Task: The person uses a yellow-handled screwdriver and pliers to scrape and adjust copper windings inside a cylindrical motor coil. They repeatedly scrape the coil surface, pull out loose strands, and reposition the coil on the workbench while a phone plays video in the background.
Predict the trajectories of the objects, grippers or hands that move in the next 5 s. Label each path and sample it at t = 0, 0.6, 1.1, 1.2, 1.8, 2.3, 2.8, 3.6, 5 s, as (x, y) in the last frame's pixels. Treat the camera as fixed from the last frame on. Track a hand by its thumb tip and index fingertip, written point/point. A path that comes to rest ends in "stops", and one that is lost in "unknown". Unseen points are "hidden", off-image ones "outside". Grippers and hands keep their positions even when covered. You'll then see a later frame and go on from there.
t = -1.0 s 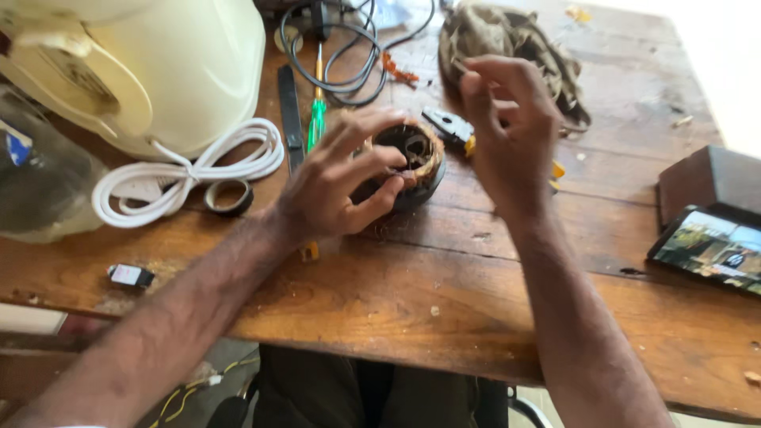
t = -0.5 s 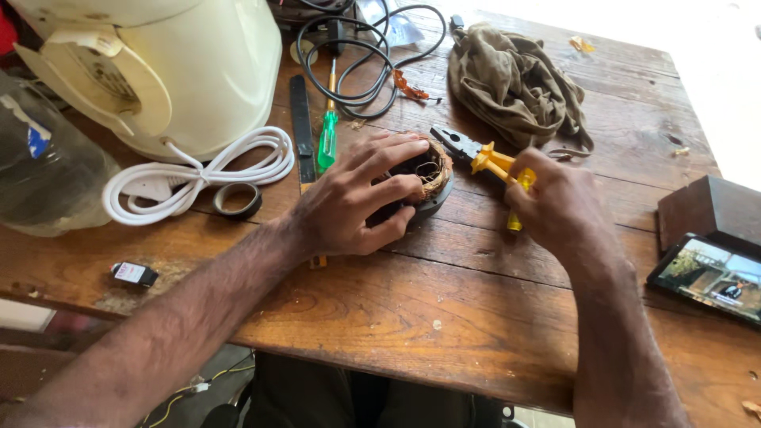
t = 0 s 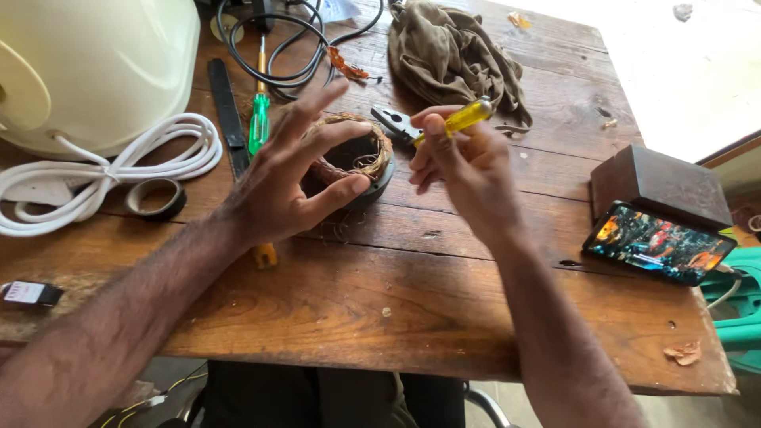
yellow-handled screwdriver: (452, 124) (447, 143) (435, 165) (439, 176) (429, 178) (441, 172) (453, 178) (419, 174) (433, 189)
cylindrical motor coil with copper windings: (351, 164) (356, 154) (363, 154) (364, 155) (365, 155) (363, 155) (362, 155) (353, 154) (354, 156)
left hand: (363, 187)/(364, 133) (372, 143)/(373, 97) (379, 140)/(387, 97) (380, 141)/(387, 98) (375, 139)/(383, 100) (374, 143)/(382, 104) (372, 140)/(383, 105) (353, 144)/(365, 111) (363, 139)/(374, 106)
right hand: (429, 127)/(412, 122) (421, 151)/(490, 111) (413, 159)/(465, 124) (416, 165)/(468, 138) (410, 175)/(453, 160) (419, 165)/(466, 143) (428, 165)/(468, 151) (394, 171)/(428, 144) (400, 178)/(431, 163)

